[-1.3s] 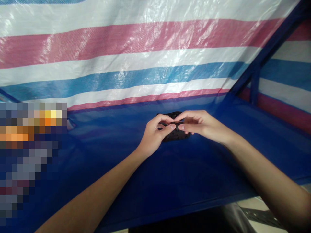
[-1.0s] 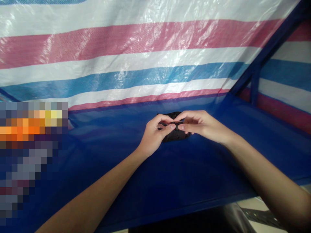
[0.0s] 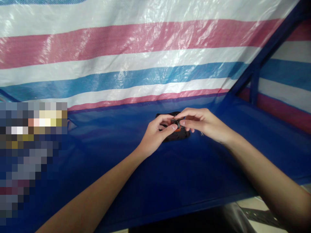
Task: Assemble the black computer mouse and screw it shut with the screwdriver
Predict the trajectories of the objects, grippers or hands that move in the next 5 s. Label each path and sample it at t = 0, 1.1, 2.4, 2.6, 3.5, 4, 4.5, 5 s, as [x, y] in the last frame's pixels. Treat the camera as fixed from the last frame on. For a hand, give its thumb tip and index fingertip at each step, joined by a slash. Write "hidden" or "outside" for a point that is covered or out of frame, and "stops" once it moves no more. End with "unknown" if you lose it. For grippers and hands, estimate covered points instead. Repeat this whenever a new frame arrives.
green and orange mouse circuit board with scroll wheel: [176, 124] [177, 123] [177, 123] [178, 125] [181, 120] [174, 116] [178, 119] [175, 120]
left hand: [176, 126]/[175, 120] [176, 127]/[172, 123] [176, 127]/[172, 122] [177, 127]/[174, 117] [174, 124]/[173, 124] [171, 122]/[169, 125] [170, 128]/[178, 118] [171, 123]/[172, 123]
right hand: [180, 123]/[175, 120] [180, 125]/[181, 121] [179, 124]/[180, 121] [181, 120]/[182, 120] [180, 118]/[180, 120] [178, 119]/[178, 122] [181, 118]/[181, 121] [181, 115]/[179, 119]

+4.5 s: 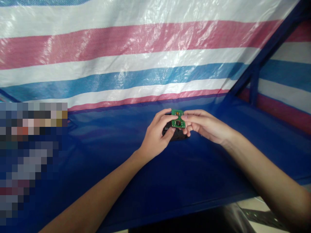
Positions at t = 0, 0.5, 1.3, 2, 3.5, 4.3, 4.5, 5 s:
green and orange mouse circuit board with scroll wheel: [178, 119] [175, 120] [180, 128] [178, 118] [174, 127] [174, 122] [179, 118] [178, 125]
left hand: [171, 128]/[178, 119] [171, 124]/[173, 123] [173, 128]/[181, 120] [174, 124]/[173, 118] [172, 123]/[172, 117] [172, 122]/[173, 127] [169, 120]/[171, 127] [178, 131]/[181, 117]
right hand: [181, 118]/[181, 121] [181, 116]/[179, 120] [179, 117]/[177, 118] [179, 118]/[182, 121] [175, 125]/[178, 132] [177, 125]/[173, 121] [179, 120]/[178, 122] [178, 119]/[177, 124]

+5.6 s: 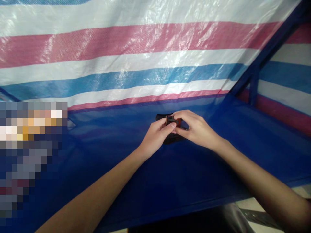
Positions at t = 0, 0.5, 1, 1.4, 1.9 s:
green and orange mouse circuit board with scroll wheel: [174, 122] [178, 120] [176, 124] [177, 127] [177, 129]
left hand: [175, 124]/[178, 124] [168, 133]/[172, 135] [167, 133]/[172, 135] [169, 136]/[172, 137] [170, 137]/[169, 129]
right hand: [174, 127]/[173, 122] [178, 124]/[177, 115] [177, 130]/[172, 120] [176, 134]/[172, 125] [175, 135]/[171, 126]

